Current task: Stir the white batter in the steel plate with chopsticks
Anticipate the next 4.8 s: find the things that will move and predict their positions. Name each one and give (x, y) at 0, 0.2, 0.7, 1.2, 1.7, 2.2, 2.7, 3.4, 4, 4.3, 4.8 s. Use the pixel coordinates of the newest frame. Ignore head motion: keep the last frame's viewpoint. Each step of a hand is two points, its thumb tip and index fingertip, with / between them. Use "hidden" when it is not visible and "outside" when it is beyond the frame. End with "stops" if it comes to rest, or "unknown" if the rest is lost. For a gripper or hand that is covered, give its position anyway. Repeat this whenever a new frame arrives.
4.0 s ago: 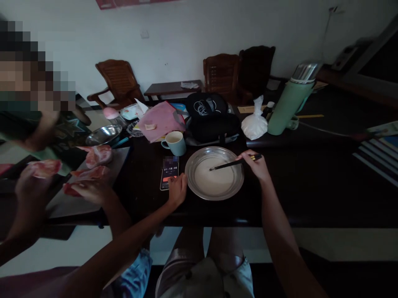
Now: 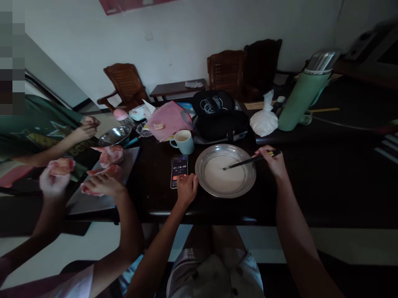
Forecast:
left hand: (195, 177)/(196, 183) (195, 177)/(196, 183) (195, 177)/(195, 183) (195, 177)/(195, 183) (195, 177)/(196, 181) (195, 177)/(196, 181) (195, 176)/(195, 182) (194, 176)/(195, 182) (194, 166)/(195, 173) (193, 170)/(194, 176) (194, 175)/(196, 182)
right hand: (258, 149)/(255, 154) (252, 152)/(249, 157) (255, 150)/(251, 153) (258, 148)/(255, 152) (258, 148)/(255, 152) (258, 149)/(255, 154) (255, 150)/(253, 155) (256, 150)/(254, 155) (253, 152)/(251, 155) (251, 153)/(248, 157) (255, 150)/(253, 154)

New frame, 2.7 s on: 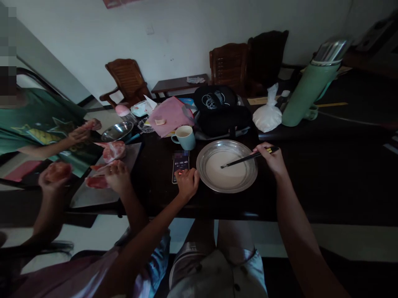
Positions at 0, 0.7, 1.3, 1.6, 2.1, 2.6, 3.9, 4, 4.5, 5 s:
left hand: (196, 172)/(197, 177) (195, 171)/(197, 177) (195, 161)/(197, 168) (194, 165)/(196, 171) (196, 171)/(197, 177) (197, 171)/(195, 174) (196, 172)/(199, 178) stops

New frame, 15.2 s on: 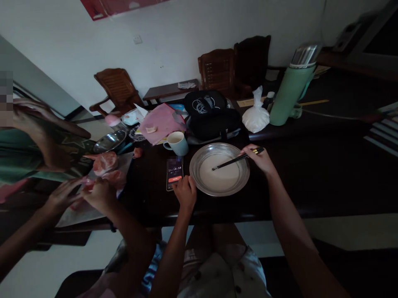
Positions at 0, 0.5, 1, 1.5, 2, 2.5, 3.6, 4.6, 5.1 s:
pair of black chopsticks: (238, 159) (243, 156) (244, 159) (239, 160) (240, 157) (245, 155) (241, 157) (240, 163) (240, 161)

